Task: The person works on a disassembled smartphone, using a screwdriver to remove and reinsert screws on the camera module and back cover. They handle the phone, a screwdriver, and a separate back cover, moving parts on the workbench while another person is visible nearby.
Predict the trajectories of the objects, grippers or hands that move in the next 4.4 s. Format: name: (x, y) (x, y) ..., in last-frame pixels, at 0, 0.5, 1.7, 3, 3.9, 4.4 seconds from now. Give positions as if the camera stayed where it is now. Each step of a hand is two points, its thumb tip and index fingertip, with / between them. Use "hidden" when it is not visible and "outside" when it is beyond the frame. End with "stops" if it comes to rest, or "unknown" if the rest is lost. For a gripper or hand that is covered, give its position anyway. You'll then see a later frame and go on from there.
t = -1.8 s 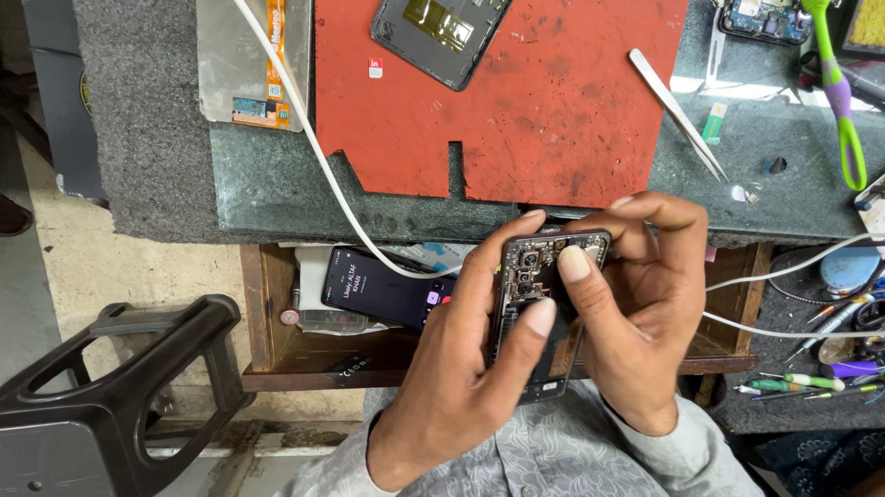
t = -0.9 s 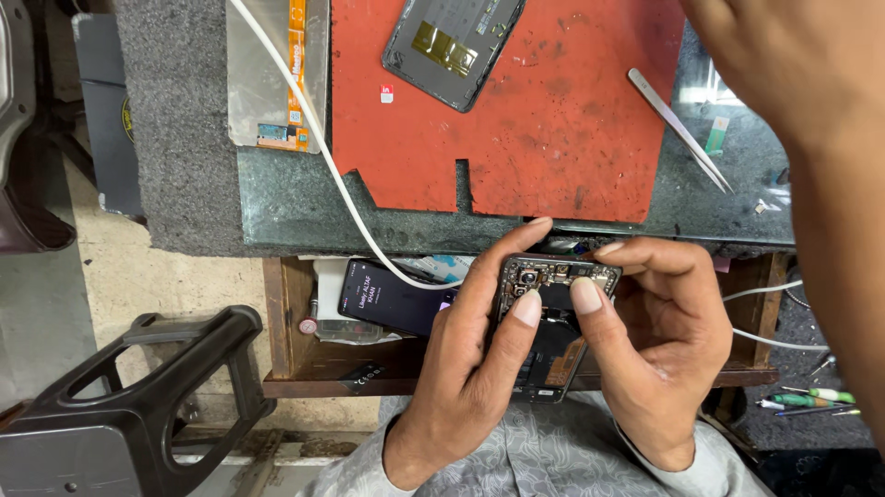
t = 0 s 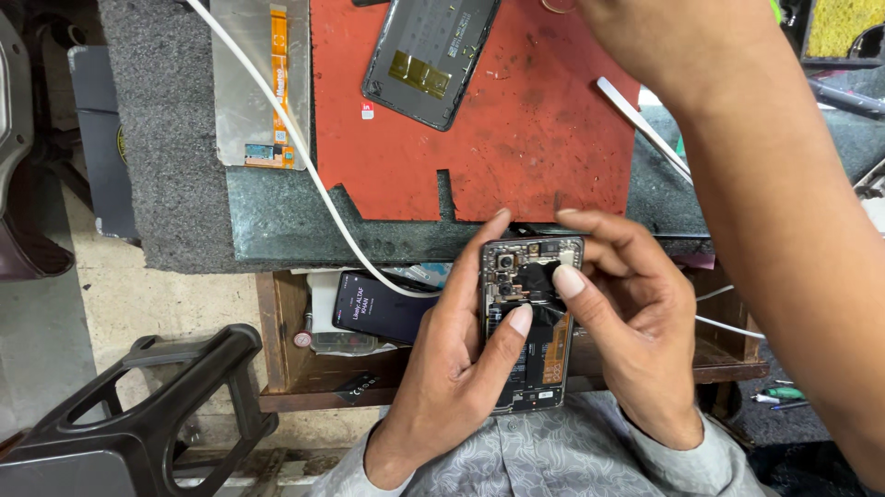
opened smartphone with exposed internals: (528, 324) (542, 326) (543, 329) (544, 324) (558, 247) (566, 206)
left hand: (523, 315)/(499, 215) (531, 310)/(512, 214) (509, 301)/(511, 219) (516, 305)/(521, 223) (515, 211)/(490, 135) (509, 244)/(497, 173)
right hand: (564, 278)/(569, 216) (543, 293)/(560, 229) (544, 303)/(565, 250) (548, 310)/(567, 257) (612, 273)/(654, 184) (617, 265)/(647, 199)

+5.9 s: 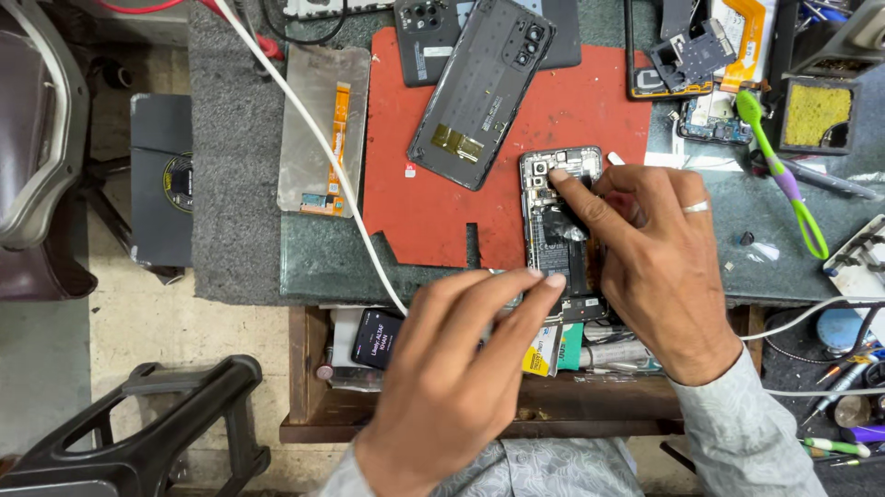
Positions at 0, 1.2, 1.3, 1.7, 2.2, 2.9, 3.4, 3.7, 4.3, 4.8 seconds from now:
black motherboard cover plate: (691, 57) (738, 55) (666, 118) (590, 171) (582, 175) (587, 172) (583, 173) (576, 168) stops
left hand: (521, 330)/(556, 276) (538, 289)/(528, 237) (529, 280)/(518, 231) (535, 260)/(523, 208) (531, 258)/(538, 198) (519, 246)/(531, 203) (522, 239)/(537, 200) (543, 240)/(536, 195) (528, 226)/(537, 195) (527, 227)/(537, 188)
right hand: (612, 236)/(559, 173) (717, 87)/(742, 61) (682, 153)/(707, 106) (629, 168)/(619, 151) (609, 184)/(617, 156) (592, 210)/(604, 175) (622, 227)/(598, 176) (618, 220)/(591, 175) (607, 217)/(589, 173) (600, 218)/(589, 175)

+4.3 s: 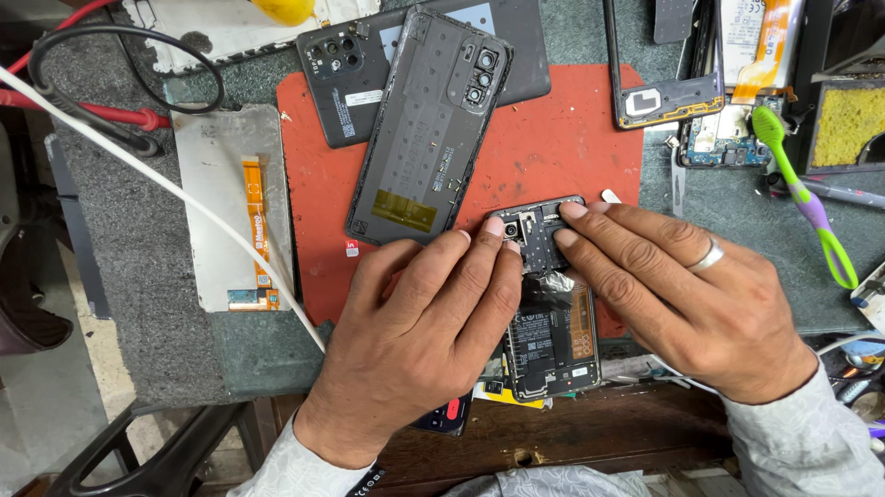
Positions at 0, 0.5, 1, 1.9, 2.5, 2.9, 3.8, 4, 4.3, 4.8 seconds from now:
black motherboard cover plate: (539, 236) (542, 227) (545, 221) (544, 219) (535, 215) stops
left hand: (497, 289)/(505, 251) (495, 290)/(504, 242) (479, 310)/(511, 264) (478, 311)/(502, 271) (471, 314)/(497, 255) (472, 311)/(493, 261) (476, 316)/(516, 264) (481, 320)/(517, 268) (479, 315)/(519, 264) (458, 308)/(526, 250)
right hand: (596, 271)/(568, 222) (586, 273)/(568, 226) (587, 257)/(567, 217) (579, 301)/(543, 246) (588, 297)/(552, 254) (601, 287)/(558, 254) (609, 277)/(587, 247) (624, 277)/(598, 241) (624, 289)/(589, 247) (654, 332)/(625, 296)

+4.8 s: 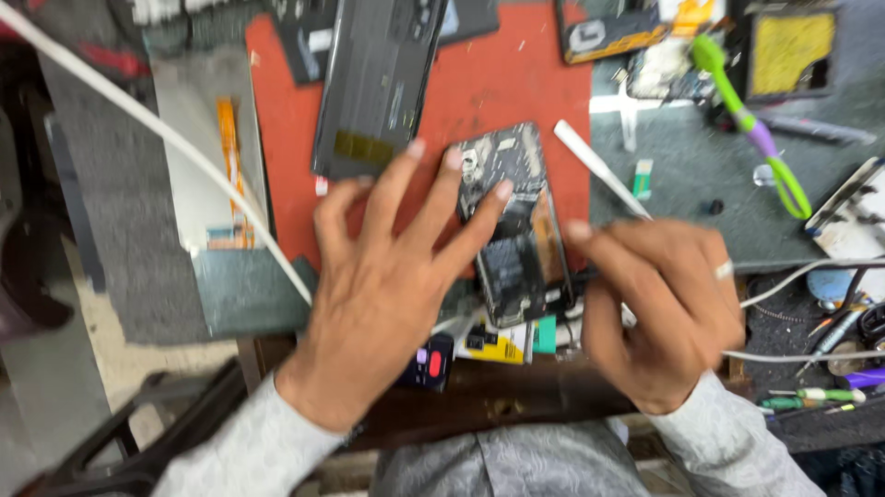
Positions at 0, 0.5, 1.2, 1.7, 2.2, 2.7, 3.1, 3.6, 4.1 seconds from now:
left hand: (437, 250)/(497, 190) (450, 242)/(485, 205) (440, 241)/(486, 196) (434, 233)/(499, 171) (443, 241)/(497, 174) (453, 248)/(499, 179) (428, 226)/(480, 158) (424, 189)/(448, 138) (413, 204)/(446, 153)
right hand: (616, 265)/(586, 227) (461, 442)/(425, 390) (517, 437)/(506, 396) outside/(555, 485) (550, 471)/(531, 445) (597, 328)/(585, 308) (609, 410)/(602, 348) outside/(739, 462) (863, 406)/(872, 394)

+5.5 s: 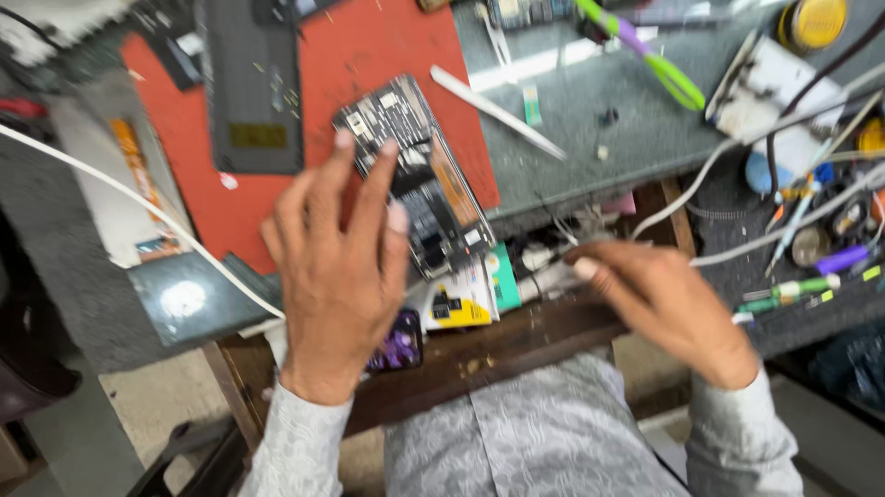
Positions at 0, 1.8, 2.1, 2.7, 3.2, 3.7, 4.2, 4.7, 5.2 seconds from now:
black touchscreen smartphone: (391, 342) (391, 342) (391, 342) (391, 342) (391, 342) (391, 342) (391, 342) (391, 342) (374, 336)
bunch of yellow, white and teal packets: (466, 293) (466, 293) (466, 293) (466, 293) (466, 293) (466, 293) (466, 293) (466, 293) (436, 309)
right hand: (588, 265)/(581, 247) (688, 301)/(656, 306) (699, 299)/(656, 299) (702, 292)/(658, 293) (677, 290)/(650, 292) (655, 287)/(640, 289) (649, 255)/(638, 261) (489, 285)/(490, 234) (429, 331)/(426, 261)

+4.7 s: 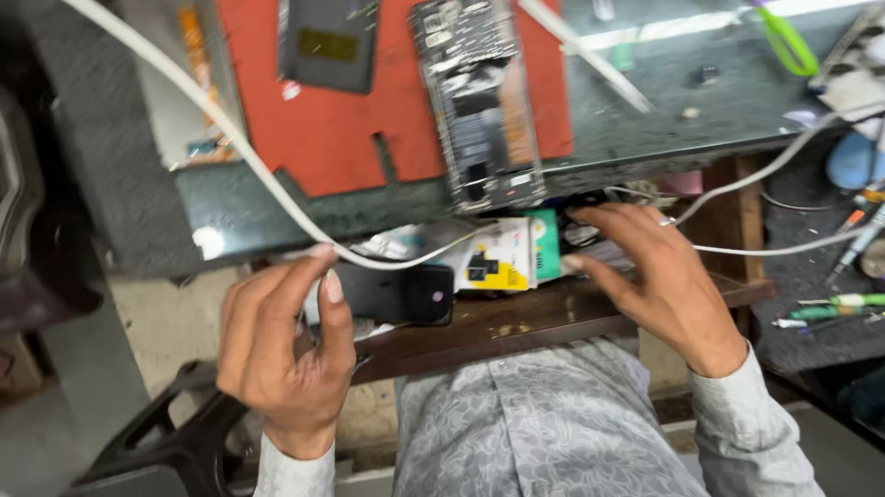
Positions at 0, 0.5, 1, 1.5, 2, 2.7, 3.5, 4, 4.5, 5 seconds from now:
black touchscreen smartphone: (390, 294) (438, 295) (511, 284) (417, 322) (328, 359) (218, 303) (451, 277) (405, 314) (421, 291) hidden
bunch of yellow, white and teal packets: (503, 254) (509, 276) (583, 274) (515, 290) (529, 270) (546, 238) hidden hidden hidden hidden
small clear plastic box: hidden hidden hidden hidden hidden (280, 365) (280, 365) (280, 365) (306, 344) (347, 289)
left hand: (343, 272)/(324, 251) (348, 358)/(354, 314) (415, 360)/(431, 305) (357, 417)/(349, 326) (309, 425)/(286, 323) (181, 404)/(100, 302) (350, 347)/(351, 300) (277, 399)/(287, 358) (317, 380)/(316, 365) (369, 314)/(329, 227)
right hand: (572, 261)/(581, 209) (493, 303)/(498, 233) (527, 270)/(557, 224) (495, 290)/(507, 255) (542, 257)/(551, 242) (543, 229)/(545, 204) (402, 335)/(404, 312) (390, 343)/(384, 322) (409, 317)/(395, 298) (429, 268)/(421, 247)

